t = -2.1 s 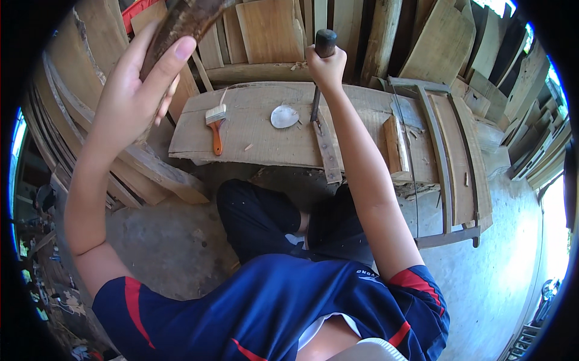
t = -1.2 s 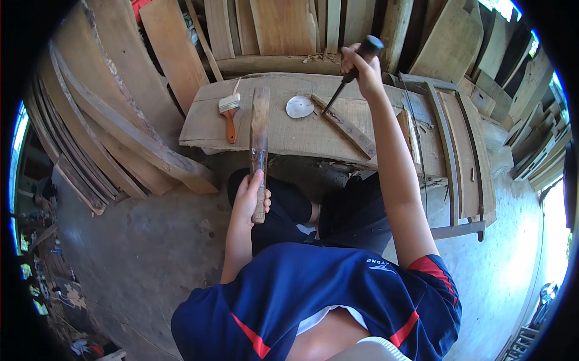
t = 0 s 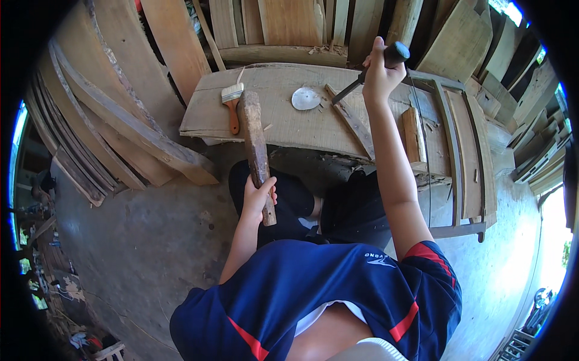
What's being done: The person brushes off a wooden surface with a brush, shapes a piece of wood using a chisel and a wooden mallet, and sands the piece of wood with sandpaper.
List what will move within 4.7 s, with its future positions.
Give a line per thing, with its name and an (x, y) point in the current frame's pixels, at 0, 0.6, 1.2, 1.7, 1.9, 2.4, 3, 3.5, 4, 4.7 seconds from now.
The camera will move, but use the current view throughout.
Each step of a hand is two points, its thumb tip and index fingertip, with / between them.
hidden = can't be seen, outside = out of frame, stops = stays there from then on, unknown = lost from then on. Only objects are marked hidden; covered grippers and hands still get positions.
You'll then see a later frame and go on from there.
wooden club mallet: (257, 153) (258, 153) (257, 153) (255, 97) (194, 8) outside outside outside (223, 4) (299, 26)
chisel with dark handle: (371, 72) (362, 68) (363, 70) (353, 64) (345, 56) (349, 55) (341, 52) (340, 52) (344, 53) (337, 55)
left hand: (275, 180)/(267, 176) (278, 178)/(268, 176) (276, 178)/(266, 176) (257, 150)/(242, 139) (204, 56)/(200, 53) (258, 34)/(232, 13) (235, 1)/(224, 1) (238, 11)/(227, 9) (257, 28)/(239, 15) (273, 67)/(256, 45)
right hand: (379, 40)/(376, 56) (358, 47)/(368, 52) (355, 46)/(361, 54) (337, 44)/(343, 60) (331, 43)/(336, 56) (336, 45)/(338, 53) (326, 41)/(329, 52) (326, 40)/(330, 52) (331, 42)/(334, 52) (323, 46)/(328, 52)

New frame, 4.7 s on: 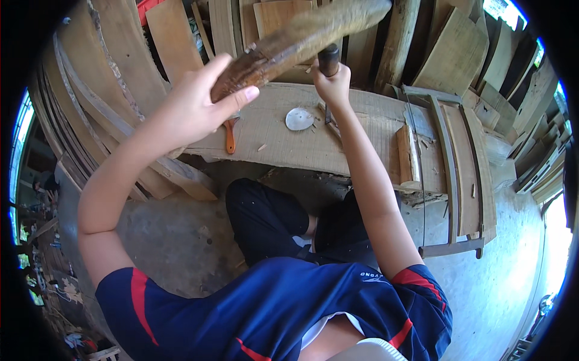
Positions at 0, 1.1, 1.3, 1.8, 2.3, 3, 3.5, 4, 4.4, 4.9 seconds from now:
wooden club mallet: (280, 50) (198, 29) (226, 45) (257, 56) (294, 71) (216, 36) (211, 40) (266, 89) (254, 152) (264, 174)
chisel with dark handle: (328, 74) (337, 72) (333, 71) (331, 71) (327, 90) (338, 72) (337, 73) (355, 88) (399, 119) (405, 133)
left hand: (254, 93)/(241, 70) (219, 37)/(211, 27) (236, 72)/(223, 69) (247, 82)/(228, 70) (268, 102)/(247, 86) (243, 60)/(232, 46) (237, 67)/(223, 40) (256, 147)/(250, 131) (259, 175)/(261, 180) (271, 196)/(267, 201)
right hand: (314, 65)/(319, 72) (323, 59)/(327, 71) (320, 58)/(325, 70) (317, 58)/(322, 70) (312, 61)/(314, 64) (324, 60)/(328, 71) (323, 62)/(326, 73) (344, 70)/(347, 84) (410, 96)/(411, 112) (405, 111)/(408, 127)

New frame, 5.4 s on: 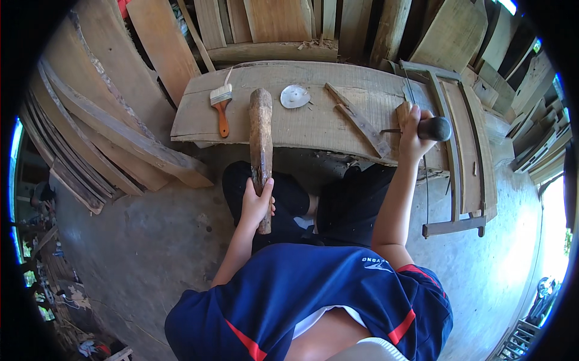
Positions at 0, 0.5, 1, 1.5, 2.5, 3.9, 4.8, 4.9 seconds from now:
wooden club mallet: (261, 155) (262, 154) (262, 154) (262, 154) (230, 57) (337, 28) (333, 42) (322, 29)
chisel with dark handle: (418, 130) (392, 143) (410, 128) (393, 91) (374, 62) (368, 56) stops
small flat notched wood piece: (360, 122) (345, 127) (337, 127) (344, 133) stops
left hand: (272, 179)/(265, 185) (272, 178)/(267, 183) (272, 179)/(266, 184) (273, 178)/(266, 184) (227, 98)/(225, 97) (313, 69)/(290, 53) (304, 80)/(278, 66) (309, 65)/(280, 53)
right hand: (412, 107)/(411, 121) (390, 117)/(385, 132) (421, 100)/(417, 120) (393, 65)/(394, 80) (365, 42)/(366, 56) (358, 41)/(360, 49) stops

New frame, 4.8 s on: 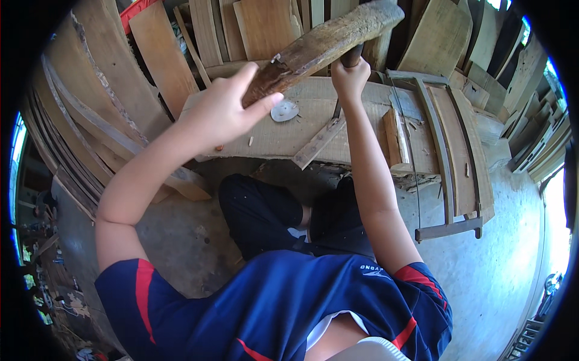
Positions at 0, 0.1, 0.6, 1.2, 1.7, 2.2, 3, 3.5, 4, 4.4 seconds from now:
wooden club mallet: (303, 56) (288, 45) (269, 34) (267, 65) (289, 42) (290, 67) (245, 130) (250, 151) (259, 157) (258, 157)
chisel with dark handle: (347, 70) (348, 68) (350, 70) (355, 73) (348, 76) (348, 78) (366, 133) (362, 93) (355, 82) (359, 77)
left hand: (277, 92)/(257, 81) (276, 78)/(255, 70) (277, 66)/(261, 51) (264, 98)/(255, 84) (263, 78)/(247, 71) (261, 104)/(249, 88) (235, 162)/(240, 164) (244, 176)/(249, 180) (252, 180)/(256, 188) (252, 180)/(258, 186)
right hand: (337, 54)/(341, 62) (339, 54)/(342, 63) (340, 58)/(343, 65) (344, 58)/(346, 69) (336, 64)/(340, 72) (336, 66)/(341, 75) (365, 118)/(364, 129) (346, 75)/(357, 93) (336, 67)/(348, 83) (341, 62)/(355, 76)

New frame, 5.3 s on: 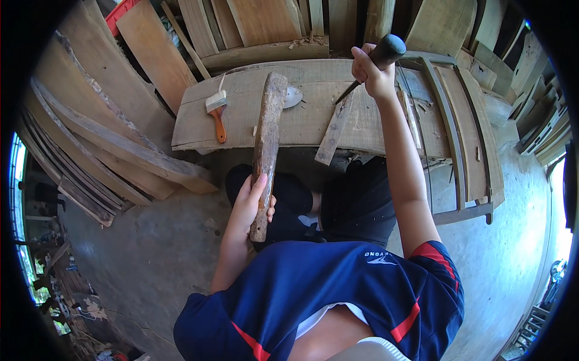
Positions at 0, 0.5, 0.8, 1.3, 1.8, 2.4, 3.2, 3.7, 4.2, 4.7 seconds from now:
wooden club mallet: (267, 152) (267, 155) (270, 156) (233, 91) (261, 138) (256, 126) stops
chisel with dark handle: (369, 67) (367, 66) (366, 64) (358, 65) (370, 82) (386, 114) (410, 109) (382, 82) (374, 75) (368, 60)
small flat notched wood piece: (335, 128) (335, 128) (335, 128) (335, 128) (335, 128) (322, 121) (326, 120) stops
left hand: (263, 174)/(268, 181) (264, 176)/(268, 184) (267, 176)/(270, 184) (233, 138)/(237, 136) (268, 161)/(260, 165) (312, 145)/(310, 133) (312, 126)/(309, 112) (316, 128)/(311, 112) unknown
right hand: (353, 50)/(365, 67) (351, 49)/(363, 66) (346, 49)/(359, 65) (340, 50)/(351, 66) (358, 65)/(365, 81) (406, 98)/(402, 116) (416, 81)/(418, 98) (378, 56)/(377, 72) (368, 46)/(365, 62) (360, 35)/(362, 52)

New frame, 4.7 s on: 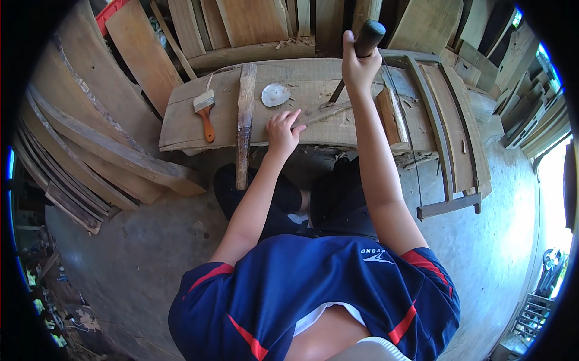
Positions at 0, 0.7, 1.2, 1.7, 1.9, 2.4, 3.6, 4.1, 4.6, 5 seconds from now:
wooden club mallet: (244, 125) (236, 107) outside outside (188, 15) (199, 48) (295, 150) stops
chisel with dark handle: (357, 58) (357, 60) (349, 49) (339, 45) (338, 42) (343, 50) (367, 134) (366, 76) (350, 65) (356, 63)
left hand: (305, 126)/(299, 111) (243, 126)/(222, 110) (244, 8)/outside (280, 6)/(254, 1) outside outside (294, 170)/(287, 173) stops
right hand: (350, 34)/(352, 50) (347, 41)/(350, 56) (338, 36)/(343, 45) (326, 34)/(331, 40) (328, 33)/(332, 40) (331, 40)/(336, 47) (368, 121)/(367, 129) (359, 52)/(356, 71) (329, 49)/(335, 67) (338, 46)/(343, 62)

